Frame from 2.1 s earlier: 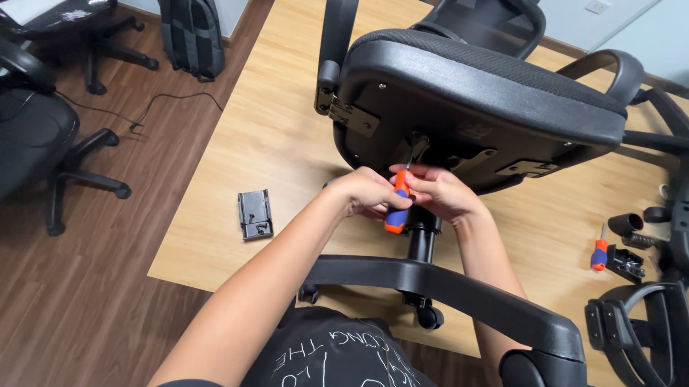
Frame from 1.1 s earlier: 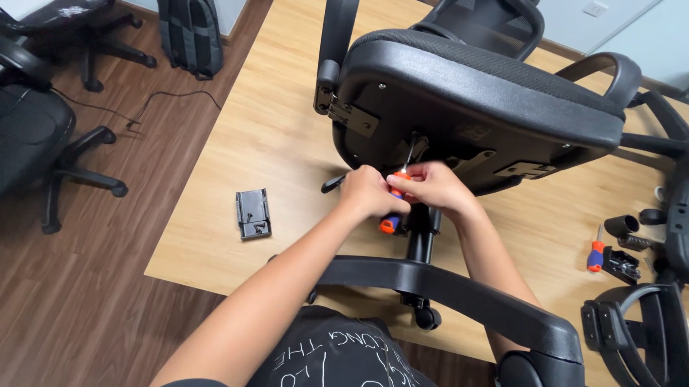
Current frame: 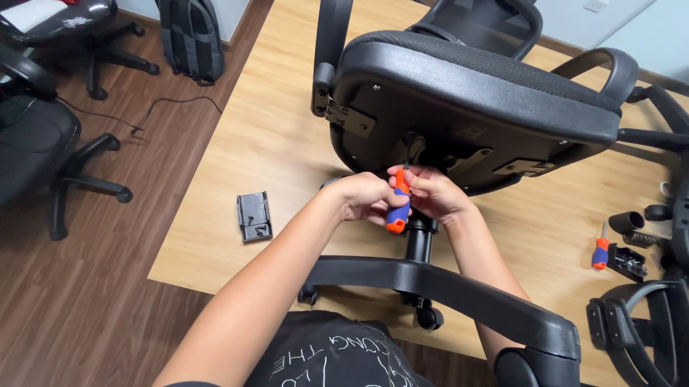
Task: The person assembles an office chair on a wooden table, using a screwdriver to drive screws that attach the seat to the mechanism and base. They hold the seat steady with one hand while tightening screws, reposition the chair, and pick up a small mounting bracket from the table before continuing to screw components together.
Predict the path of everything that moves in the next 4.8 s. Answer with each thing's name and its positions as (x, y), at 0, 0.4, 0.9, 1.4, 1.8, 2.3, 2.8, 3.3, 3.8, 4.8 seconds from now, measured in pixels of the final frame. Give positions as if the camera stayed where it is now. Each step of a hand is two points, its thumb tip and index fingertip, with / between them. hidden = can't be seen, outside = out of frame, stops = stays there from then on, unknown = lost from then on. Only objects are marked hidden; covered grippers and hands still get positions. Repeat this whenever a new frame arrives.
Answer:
orange and blue screwdriver: (399, 199) (392, 201) (396, 197) (398, 198) (390, 197) (388, 199) (395, 200) (389, 202) (389, 195) (384, 183)
left hand: (405, 198)/(405, 203) (406, 214)/(378, 209) (404, 216)/(385, 205) (411, 198)/(415, 206) (399, 210)/(387, 208) (393, 203)/(390, 209) (401, 209)/(389, 211) (406, 205)/(402, 211) (408, 179)/(399, 188) (393, 185)/(380, 191)
right hand: (404, 174)/(389, 172) (391, 184)/(386, 185) (400, 178)/(394, 177) (405, 174)/(392, 174) (393, 179)/(388, 180) (396, 183)/(386, 178) (400, 183)/(388, 177) (402, 183)/(395, 178) (412, 182)/(399, 191) (415, 186)/(402, 192)

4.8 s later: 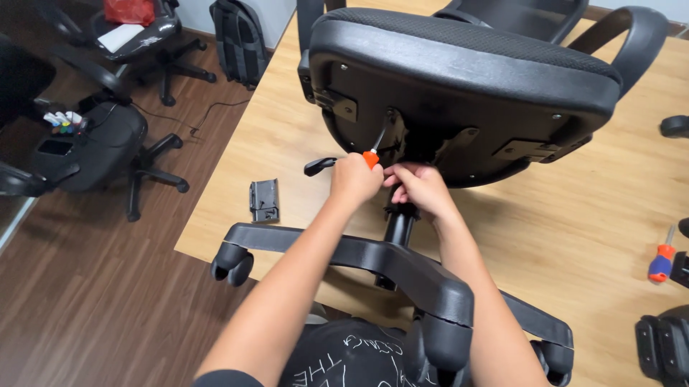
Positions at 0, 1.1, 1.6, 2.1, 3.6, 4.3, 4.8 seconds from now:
orange and blue screwdriver: (367, 164) (356, 215) (359, 216) (363, 217) (358, 221) (367, 215) (376, 218)
left hand: (376, 167)/(364, 173) (363, 219)/(361, 230) (370, 216)/(366, 228) (375, 216)/(370, 229) (371, 215)/(366, 216) (378, 204)/(379, 212) (395, 200)/(383, 210)
right hand: (398, 167)/(387, 174) (417, 166)/(407, 178) (417, 168)/(407, 179) (419, 167)/(409, 179) (414, 179)/(403, 190) (401, 191)/(395, 201) (400, 192)/(394, 199)

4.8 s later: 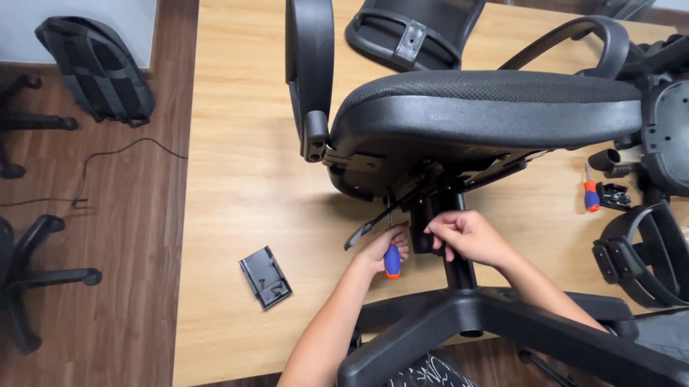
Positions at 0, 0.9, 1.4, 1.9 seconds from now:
orange and blue screwdriver: (392, 249) (391, 247) (387, 237) (378, 238)
left hand: (405, 225)/(396, 239) (389, 225)/(396, 230) (394, 226)/(389, 232) (378, 217)/(396, 221)

